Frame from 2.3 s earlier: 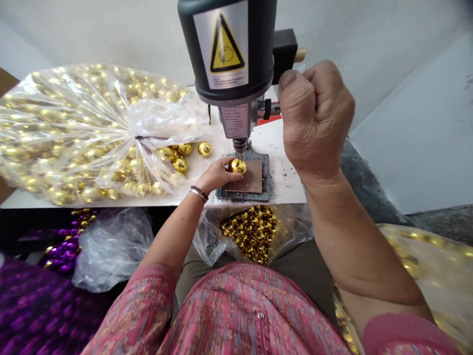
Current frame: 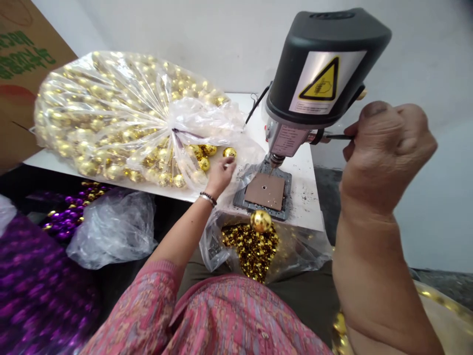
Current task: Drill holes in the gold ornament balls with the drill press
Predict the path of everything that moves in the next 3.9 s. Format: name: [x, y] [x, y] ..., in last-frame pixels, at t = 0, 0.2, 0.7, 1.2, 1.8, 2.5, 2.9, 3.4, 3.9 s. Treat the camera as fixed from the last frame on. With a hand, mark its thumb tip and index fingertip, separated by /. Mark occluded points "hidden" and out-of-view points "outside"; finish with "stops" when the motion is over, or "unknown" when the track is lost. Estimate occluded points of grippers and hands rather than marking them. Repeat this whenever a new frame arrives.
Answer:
gold ornament ball: [230, 154] [230, 154] [237, 158] [260, 179] [268, 182] [268, 181] [269, 181] [269, 182] [263, 227]
drill press lever with red grip: [351, 137] [352, 139] [352, 140] [353, 129] [360, 121] [347, 160] [341, 170] [346, 142] [351, 136]
left hand: [236, 165]/[237, 161] [229, 154]/[229, 149] [240, 160]/[235, 155] [264, 184]/[261, 176] [266, 191]/[267, 172] [269, 192]/[270, 175] [269, 192]/[271, 179] [268, 193]/[270, 177] [225, 165]/[227, 161]
right hand: [374, 101]/[361, 139] [374, 102]/[364, 141] [382, 109]/[357, 144] [367, 82]/[362, 122] [382, 64]/[361, 109] [337, 153]/[330, 165] [335, 163]/[324, 168] [365, 126]/[350, 151] [380, 102]/[355, 136]

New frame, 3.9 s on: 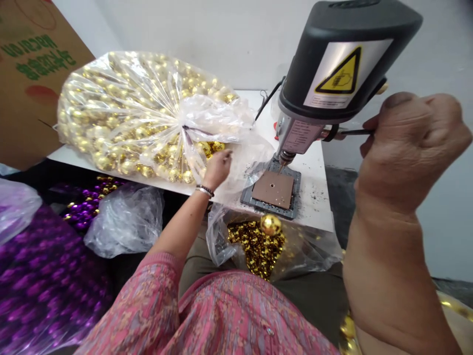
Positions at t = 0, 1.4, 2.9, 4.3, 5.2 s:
gold ornament ball: hidden [257, 176] [276, 179] [277, 179] hidden
drill press lever with red grip: [370, 131] [366, 135] [383, 131] [368, 135] [374, 129]
left hand: [234, 162]/[235, 158] [264, 185]/[256, 168] [278, 190]/[277, 180] [277, 192]/[277, 183] unknown
right hand: [403, 94]/[373, 131] [392, 97]/[373, 136] [377, 102]/[394, 131] [392, 119]/[371, 143] [401, 94]/[387, 126]

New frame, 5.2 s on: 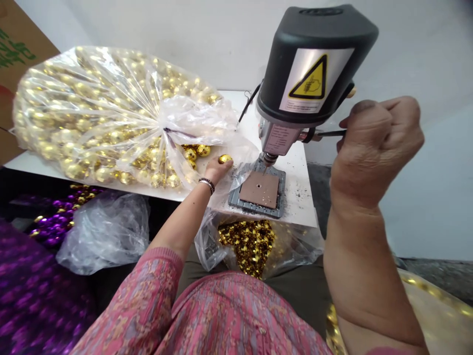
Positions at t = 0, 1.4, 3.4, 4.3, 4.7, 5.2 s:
drill press lever with red grip: [344, 132] [344, 150] [341, 137] [340, 143] [335, 146] [337, 146]
right hand: [365, 100]/[355, 130] [334, 139]/[341, 157] [350, 120]/[346, 136] [346, 131]/[343, 143] [347, 136]/[345, 148] [347, 140]/[344, 150]

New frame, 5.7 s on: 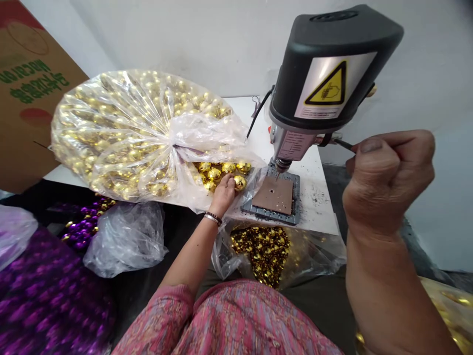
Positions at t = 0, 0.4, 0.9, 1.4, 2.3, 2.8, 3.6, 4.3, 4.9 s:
gold ornament ball: [239, 182] [247, 189] [253, 191] [250, 173] [266, 181] [267, 180] [274, 186] stops
drill press lever with red grip: [356, 149] [354, 150] [359, 143] [361, 142] [375, 144] [368, 106] [373, 134] [350, 172] [336, 178]
left hand: [232, 178]/[235, 177] [248, 189]/[246, 185] [256, 195]/[255, 183] [254, 177]/[248, 165] [271, 186]/[270, 175] [271, 187]/[269, 176] [273, 195]/[275, 177] [274, 196]/[274, 176] [275, 196]/[276, 182]
right hand: [370, 140]/[356, 153] [369, 137]/[355, 153] [384, 126]/[357, 142] [379, 123]/[367, 148] [376, 124]/[369, 149] [421, 32]/[421, 70] [366, 116]/[393, 129] [339, 172]/[332, 171] [327, 179]/[327, 179]

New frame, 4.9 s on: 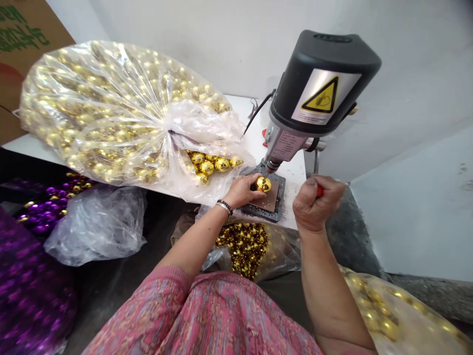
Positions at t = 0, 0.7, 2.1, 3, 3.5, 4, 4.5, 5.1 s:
gold ornament ball: [263, 184] [261, 233] hidden hidden hidden hidden hidden hidden
gold ornament ball: hidden hidden [250, 196] [255, 200] [247, 189] [253, 177] [260, 182] [262, 184]
drill press lever with red grip: [317, 180] [344, 146] [346, 151] [343, 154] [351, 123] [345, 120] [344, 120] [355, 137]
left hand: [262, 195]/[265, 182] [231, 171]/[234, 163] [257, 207]/[251, 187] [249, 193]/[259, 196] [244, 179]/[247, 182] [263, 181]/[256, 177] [265, 192]/[263, 175] [266, 195]/[265, 175]
right hand: [310, 180]/[310, 181] [356, 130]/[357, 146] [351, 140]/[348, 152] [345, 144]/[343, 153] [374, 83]/[373, 105] [375, 70]/[371, 91] [375, 62]/[368, 86] [353, 115]/[370, 130]

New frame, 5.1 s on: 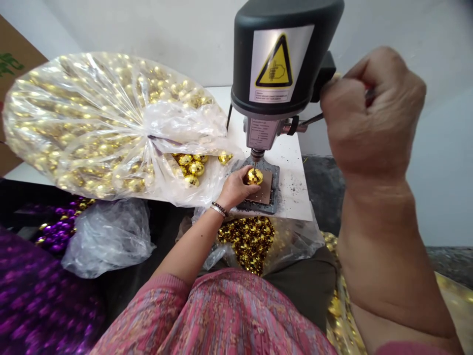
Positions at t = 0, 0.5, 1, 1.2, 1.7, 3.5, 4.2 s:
gold ornament ball: [254, 177] [255, 177] [255, 177] [256, 178] [253, 202] hidden hidden
gold ornament ball: [225, 157] [225, 157] [225, 157] [225, 157] [225, 157] [245, 174] [254, 177]
drill press lever with red grip: [333, 111] [317, 150] [312, 158] [305, 166] [323, 125] [328, 99] [332, 109]
left hand: [259, 188]/[256, 167] [259, 188]/[256, 167] [260, 188]/[257, 169] [260, 189]/[257, 169] [249, 190]/[248, 175] [252, 180]/[245, 170] [257, 189]/[253, 170]
right hand: [328, 86]/[346, 101] [307, 150]/[301, 159] [304, 161]/[296, 160] [299, 164]/[295, 163] [331, 101]/[331, 124] [343, 39]/[331, 80] [325, 76]/[348, 98]

